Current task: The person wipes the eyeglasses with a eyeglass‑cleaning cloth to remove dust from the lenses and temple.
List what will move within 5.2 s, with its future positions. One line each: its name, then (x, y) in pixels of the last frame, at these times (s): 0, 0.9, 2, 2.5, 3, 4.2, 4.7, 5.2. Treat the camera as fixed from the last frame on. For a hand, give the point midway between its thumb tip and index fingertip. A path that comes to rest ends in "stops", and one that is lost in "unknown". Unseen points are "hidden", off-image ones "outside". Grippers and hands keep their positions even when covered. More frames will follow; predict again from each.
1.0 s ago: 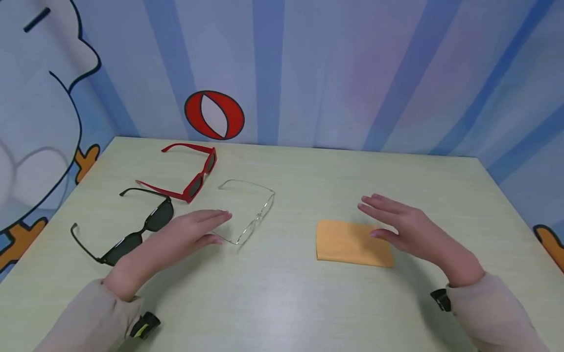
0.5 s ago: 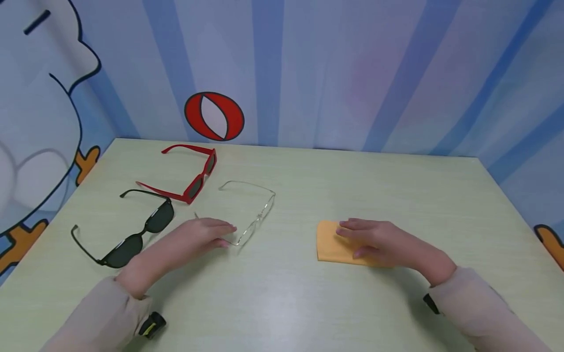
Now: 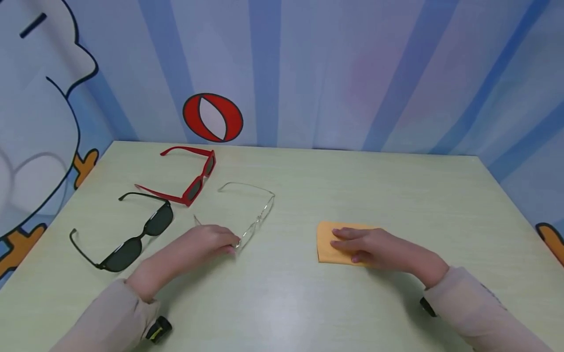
thin metal-framed clear eyeglasses: (254, 221) (254, 217) (283, 205) (288, 207) (293, 201) (296, 196) (295, 195) (290, 202)
orange cleaning cloth: (351, 243) (351, 266) (305, 210) (304, 203) (297, 212) (300, 212) (311, 209) (312, 203)
left hand: (239, 243) (240, 242) (266, 220) (278, 223) (276, 220) (273, 209) (271, 212) (279, 219)
right hand: (337, 245) (336, 253) (303, 212) (289, 216) (285, 227) (285, 224) (295, 217) (294, 211)

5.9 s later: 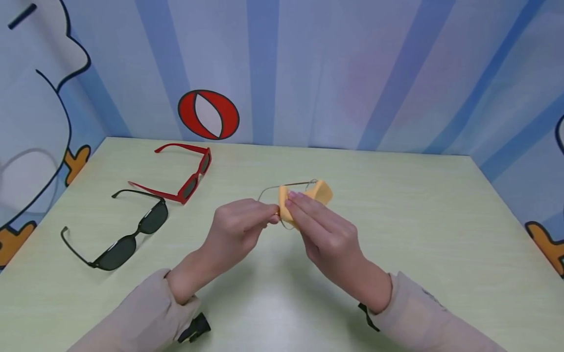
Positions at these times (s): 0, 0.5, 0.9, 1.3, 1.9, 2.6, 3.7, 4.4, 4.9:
thin metal-framed clear eyeglasses: (287, 200) (286, 201) (285, 200) (287, 200) (294, 187) stops
orange cleaning cloth: (304, 200) (303, 200) (306, 199) (304, 202) (301, 205) (308, 203) (303, 200) (309, 204) (334, 192)
left hand: (281, 213) (279, 214) (280, 212) (281, 211) (282, 203) (277, 204) (282, 202) (275, 197) (268, 196)
right hand: (288, 207) (285, 208) (290, 203) (289, 204) (287, 212) (296, 205) (290, 212) (297, 213) (337, 180)

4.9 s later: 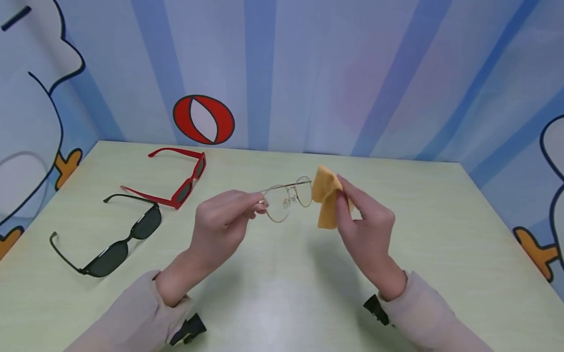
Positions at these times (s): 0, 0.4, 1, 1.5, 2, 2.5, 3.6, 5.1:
orange cleaning cloth: (329, 197) (315, 205) (306, 214) (307, 203) (309, 202) (307, 211) (310, 213) (302, 203)
left hand: (263, 201) (269, 203) (268, 202) (274, 211) (275, 211) (271, 207) (270, 207) (266, 208)
right hand: (331, 185) (310, 194) (302, 205) (305, 204) (308, 195) (307, 206) (309, 205) (302, 197)

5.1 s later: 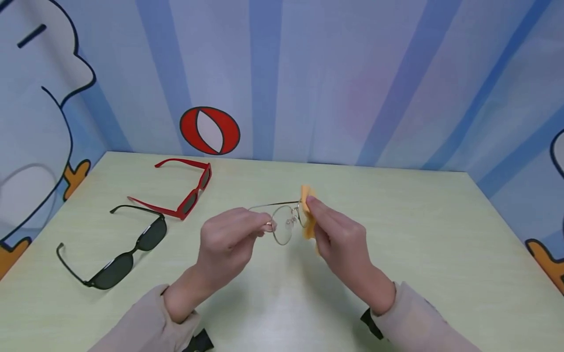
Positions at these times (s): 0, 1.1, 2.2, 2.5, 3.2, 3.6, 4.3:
thin metal-framed clear eyeglasses: (293, 215) (286, 210) (285, 210) (282, 207) (287, 214) (290, 215) (298, 212)
orange cleaning cloth: (308, 213) (308, 215) (301, 210) (304, 214) (306, 222) (301, 232) (316, 234)
left hand: (272, 219) (265, 214) (266, 209) (260, 206) (263, 213) (265, 210) (265, 207)
right hand: (308, 207) (307, 217) (302, 216) (305, 220) (304, 216) (301, 222) (312, 220)

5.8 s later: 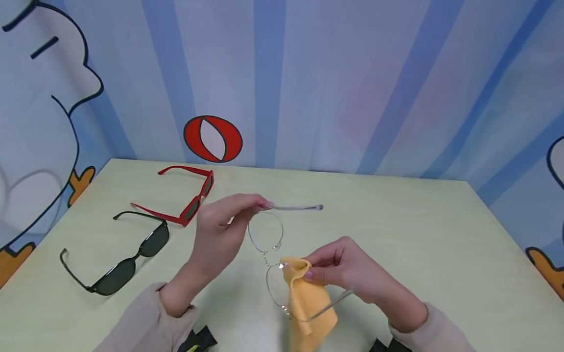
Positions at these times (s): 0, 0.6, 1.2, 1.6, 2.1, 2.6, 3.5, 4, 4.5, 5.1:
thin metal-framed clear eyeglasses: (271, 256) (265, 278) (244, 276) (251, 277) (249, 283) (245, 286) (253, 274) (254, 275) (248, 285) (246, 273)
orange cleaning cloth: (308, 303) (280, 242) (278, 245) (283, 241) (281, 236) (276, 245) (273, 243) (268, 249) (275, 246) (266, 255)
left hand: (266, 204) (275, 208) (269, 205) (270, 208) (278, 214) (276, 213) (262, 202) (261, 203) (273, 213) (260, 202)
right hand: (299, 263) (280, 247) (270, 261) (272, 256) (263, 251) (259, 265) (258, 256) (263, 252) (263, 249) (266, 256)

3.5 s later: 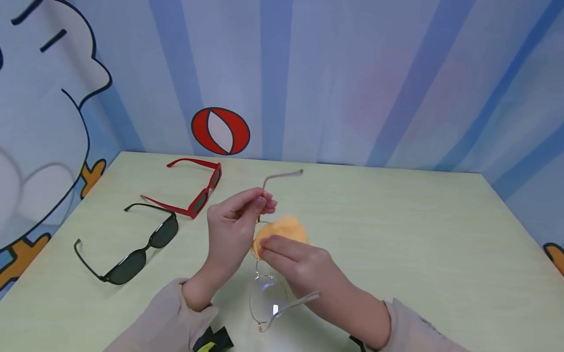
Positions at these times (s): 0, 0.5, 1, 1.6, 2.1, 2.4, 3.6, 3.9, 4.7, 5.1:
thin metal-framed clear eyeglasses: (261, 268) (262, 269) (256, 279) (254, 266) (252, 256) (246, 251) (244, 246) (242, 244) (247, 235) (234, 230)
orange cleaning cloth: (281, 238) (276, 243) (283, 240) (273, 250) (301, 244) (269, 279) (260, 264) (262, 272) (270, 255) (267, 274)
left hand: (270, 196) (268, 197) (280, 207) (268, 196) (259, 186) (250, 176) (244, 172) (240, 168) (235, 169) (220, 163)
right hand: (266, 249) (270, 247) (271, 243) (274, 250) (298, 229) (271, 289) (250, 269) (252, 292) (268, 253) (262, 271)

